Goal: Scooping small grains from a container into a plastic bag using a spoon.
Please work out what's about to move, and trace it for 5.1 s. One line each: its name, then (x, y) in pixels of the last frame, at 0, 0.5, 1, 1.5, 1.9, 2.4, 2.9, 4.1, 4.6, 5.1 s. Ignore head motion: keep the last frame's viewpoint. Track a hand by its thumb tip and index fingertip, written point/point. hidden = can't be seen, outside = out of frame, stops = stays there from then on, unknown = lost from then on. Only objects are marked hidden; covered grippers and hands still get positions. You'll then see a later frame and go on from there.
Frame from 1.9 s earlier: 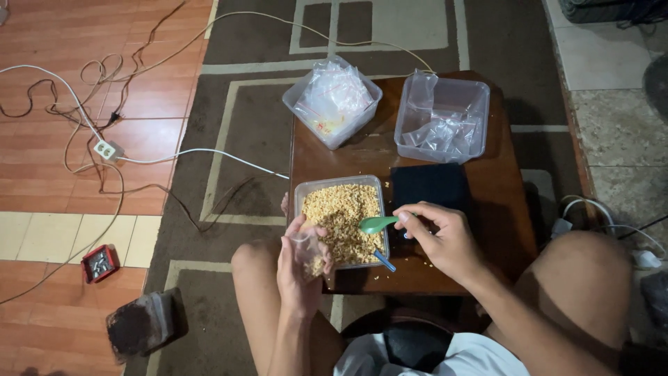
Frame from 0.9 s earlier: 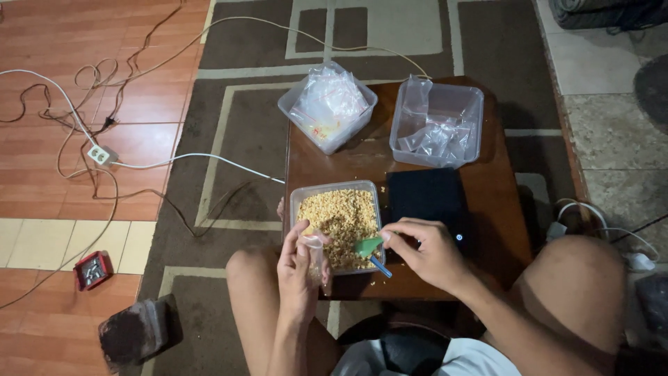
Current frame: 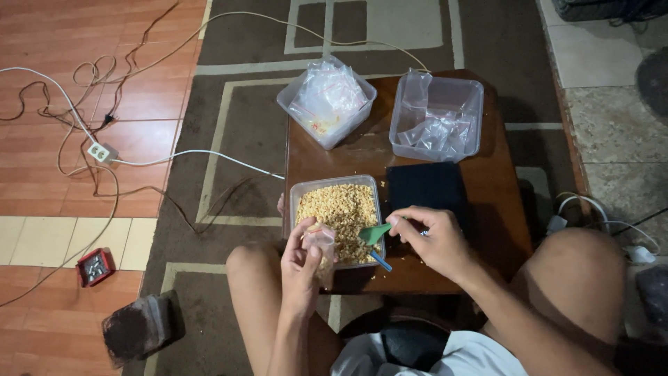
green plastic spoon: (378, 231) (384, 213) (368, 224) (372, 219) (377, 217) (376, 220) (372, 220) (364, 227) (373, 221) (384, 215)
small clear plastic bag: (322, 255) (337, 247) (338, 248) (337, 245) (335, 245) (322, 255) (315, 260) (329, 271) (335, 250) (342, 244)
left hand: (319, 249)/(313, 220) (346, 256)/(332, 225) (345, 255)/(334, 224) (342, 251)/(333, 225) (339, 252)/(329, 224) (316, 247)/(315, 222) (302, 252)/(308, 228) (315, 262)/(320, 236) (328, 247)/(328, 216) (346, 254)/(335, 220)
right hand: (396, 226)/(388, 220) (409, 209)/(397, 204) (394, 227)/(383, 218) (400, 220)/(389, 213) (397, 220)/(390, 212) (394, 222)/(388, 214) (391, 225)/(384, 215) (376, 225)/(373, 220) (386, 224)/(382, 216) (404, 208)/(394, 205)

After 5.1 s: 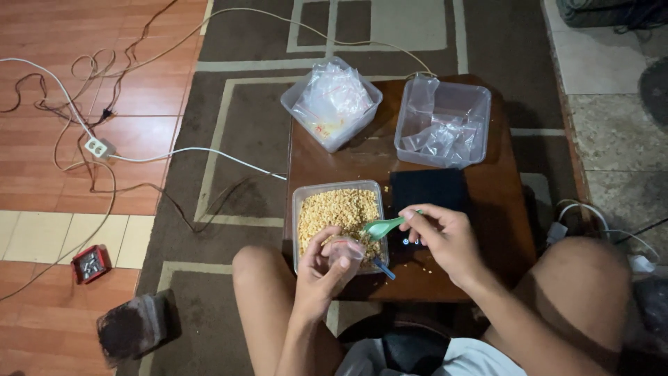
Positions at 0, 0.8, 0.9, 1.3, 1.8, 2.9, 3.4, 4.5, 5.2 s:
green plastic spoon: (388, 225) (376, 235) (377, 233) (383, 234) (382, 239) (392, 217) (377, 226) (385, 232) (376, 228)
left hand: (348, 264)/(338, 229) (354, 264)/(344, 229) (354, 266)/(344, 229) (334, 252)/(333, 224) (331, 252)/(331, 222) (345, 256)/(340, 228) (349, 259)/(342, 227) (345, 256)/(341, 226) (351, 260)/(344, 228)
right hand: (409, 218)/(398, 215) (406, 239)/(394, 231) (404, 241)/(394, 232) (397, 231)/(391, 223) (397, 232)/(390, 227) (417, 214)/(406, 208) (407, 231)/(396, 220) (405, 226)/(395, 223) (408, 234)/(397, 223)

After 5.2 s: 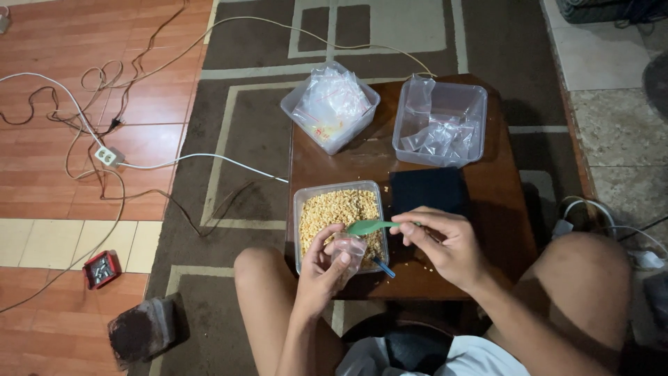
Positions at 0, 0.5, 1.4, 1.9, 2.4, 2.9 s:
green plastic spoon: (373, 226) (379, 237) (387, 215) (377, 224) (372, 232) (371, 230)
right hand: (404, 232)/(393, 221) (391, 236)/(385, 227) (412, 213)/(401, 208) (407, 225)/(394, 220) (401, 235)/(389, 227) (404, 237)/(392, 229)

